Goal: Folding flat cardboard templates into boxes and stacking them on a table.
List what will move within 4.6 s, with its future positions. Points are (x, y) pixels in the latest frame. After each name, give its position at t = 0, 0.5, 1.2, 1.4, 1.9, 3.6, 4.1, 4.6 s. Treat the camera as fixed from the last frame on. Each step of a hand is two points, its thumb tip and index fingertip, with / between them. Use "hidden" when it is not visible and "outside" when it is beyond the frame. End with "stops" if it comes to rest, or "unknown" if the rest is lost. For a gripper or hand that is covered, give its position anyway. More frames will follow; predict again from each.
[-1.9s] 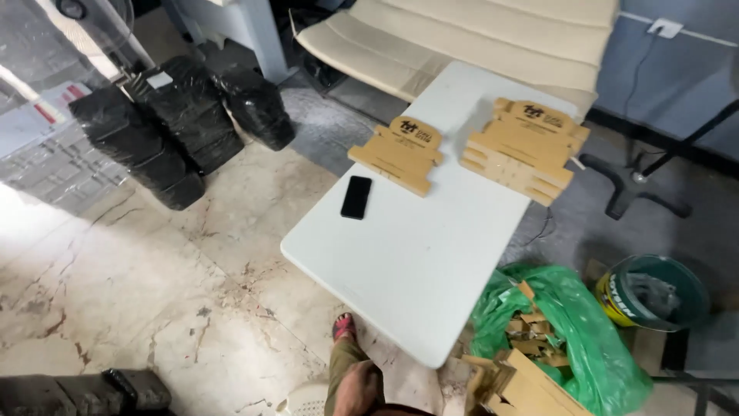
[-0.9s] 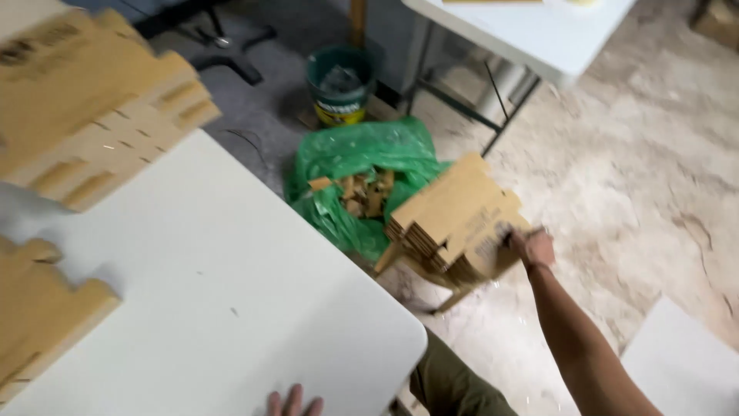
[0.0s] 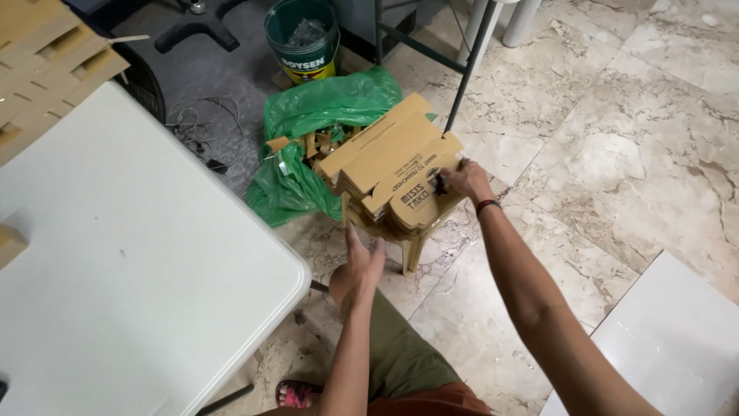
bundle of flat cardboard templates: (395, 164) (395, 165) (400, 169) (400, 173) (400, 172) outside outside outside
left hand: (381, 240)/(349, 226) (387, 205)/(359, 204) (396, 206)/(360, 206) stops
right hand: (434, 177)/(455, 170) (437, 173)/(455, 178) (441, 177)/(461, 172) (442, 181)/(456, 176) (444, 180)/(457, 175) outside/(396, 404) outside outside/(340, 413)

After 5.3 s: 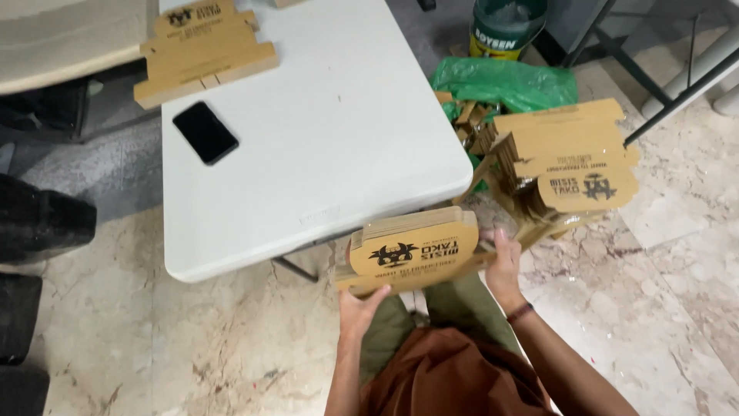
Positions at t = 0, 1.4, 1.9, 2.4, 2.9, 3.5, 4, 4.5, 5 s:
bundle of flat cardboard templates: (410, 254) (371, 242) (392, 267) (372, 305) (372, 330) (376, 342) (371, 356) (370, 359) (371, 347)
right hand: (501, 234)/(492, 257) (422, 237)/(455, 252) (435, 244)/(434, 206) (403, 262)/(430, 258) (371, 319)/(408, 300) (405, 330)/(398, 301) (433, 351)/(418, 345) (430, 335)/(401, 311) (430, 350)/(405, 325)

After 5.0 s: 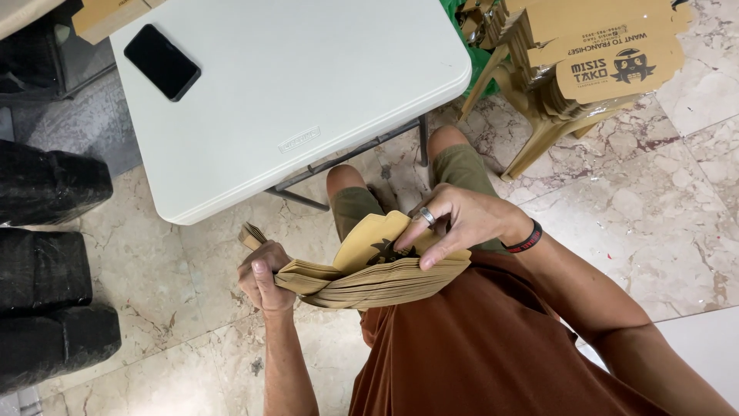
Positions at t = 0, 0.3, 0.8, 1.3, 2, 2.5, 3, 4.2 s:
bundle of flat cardboard templates: (364, 272) (363, 271) (364, 262) (360, 235) (361, 242) (355, 241) stops
left hand: (255, 264)/(287, 282) (256, 265)/(286, 284) (260, 249)/(288, 272) (263, 227)/(286, 253) (266, 236)/(291, 261) (265, 235)/(291, 260) (264, 238)/(290, 263) (264, 241)/(291, 264)
right hand: (420, 271)/(393, 249) (420, 264)/(394, 245) (420, 263)/(389, 237) (402, 207)/(372, 185) (417, 238)/(388, 218) (404, 229)/(373, 221) (413, 246)/(384, 224) (407, 250)/(378, 226)

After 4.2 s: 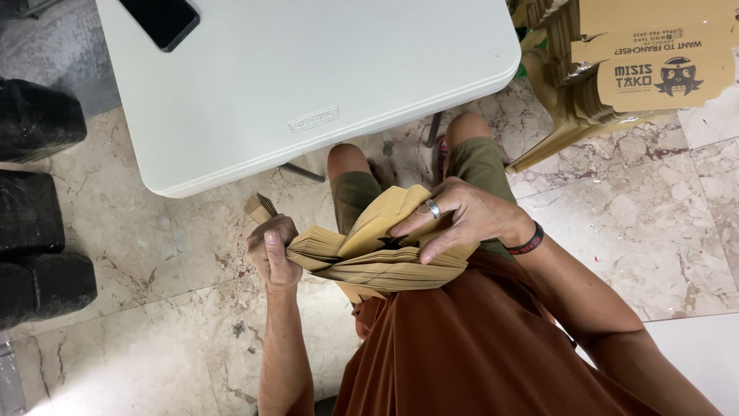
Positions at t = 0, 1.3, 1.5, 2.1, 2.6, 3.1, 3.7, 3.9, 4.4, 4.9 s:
right hand: (427, 263)/(399, 234) (422, 262)/(399, 233) (416, 233)/(394, 230) (417, 264)/(391, 229) (415, 229)/(388, 230) (414, 266)/(389, 232) (409, 231)/(384, 231) (411, 271)/(383, 237) (409, 269)/(383, 234) (411, 265)/(385, 235)

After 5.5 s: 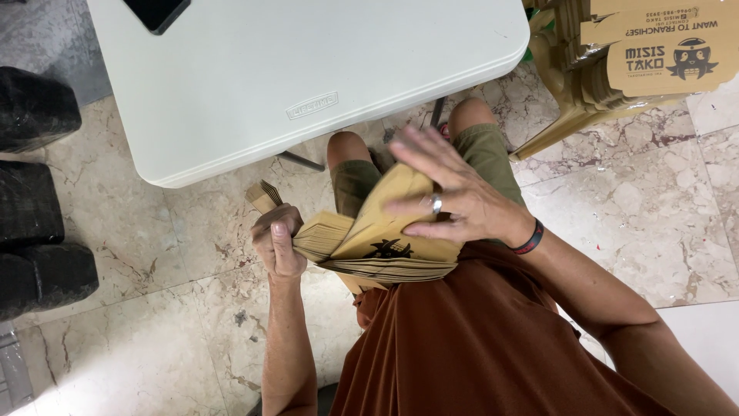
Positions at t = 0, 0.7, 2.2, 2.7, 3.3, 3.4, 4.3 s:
right hand: (404, 234)/(391, 209) (410, 266)/(383, 229) (404, 227)/(377, 232) (405, 270)/(379, 234) (406, 242)/(375, 243) (403, 273)/(375, 244) (405, 273)/(381, 243)

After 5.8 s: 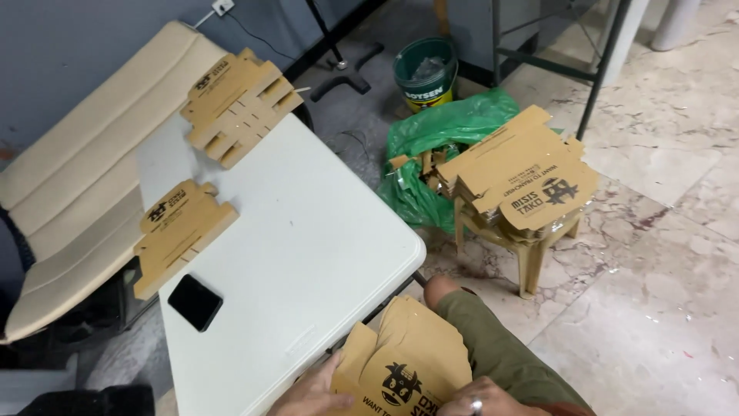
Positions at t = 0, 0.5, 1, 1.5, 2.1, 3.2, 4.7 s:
bundle of flat cardboard templates: (398, 370) (403, 364) (407, 357) outside (263, 224) (292, 204) (307, 189)
single flat cardboard template: hidden (499, 160) (507, 176) stops
right hand: (438, 302)/(440, 300) (542, 175)/(545, 184) (515, 270)/(505, 266) (435, 397)/(433, 378) (285, 198)/(273, 168) (346, 172)/(356, 173) (427, 147)/(423, 126)

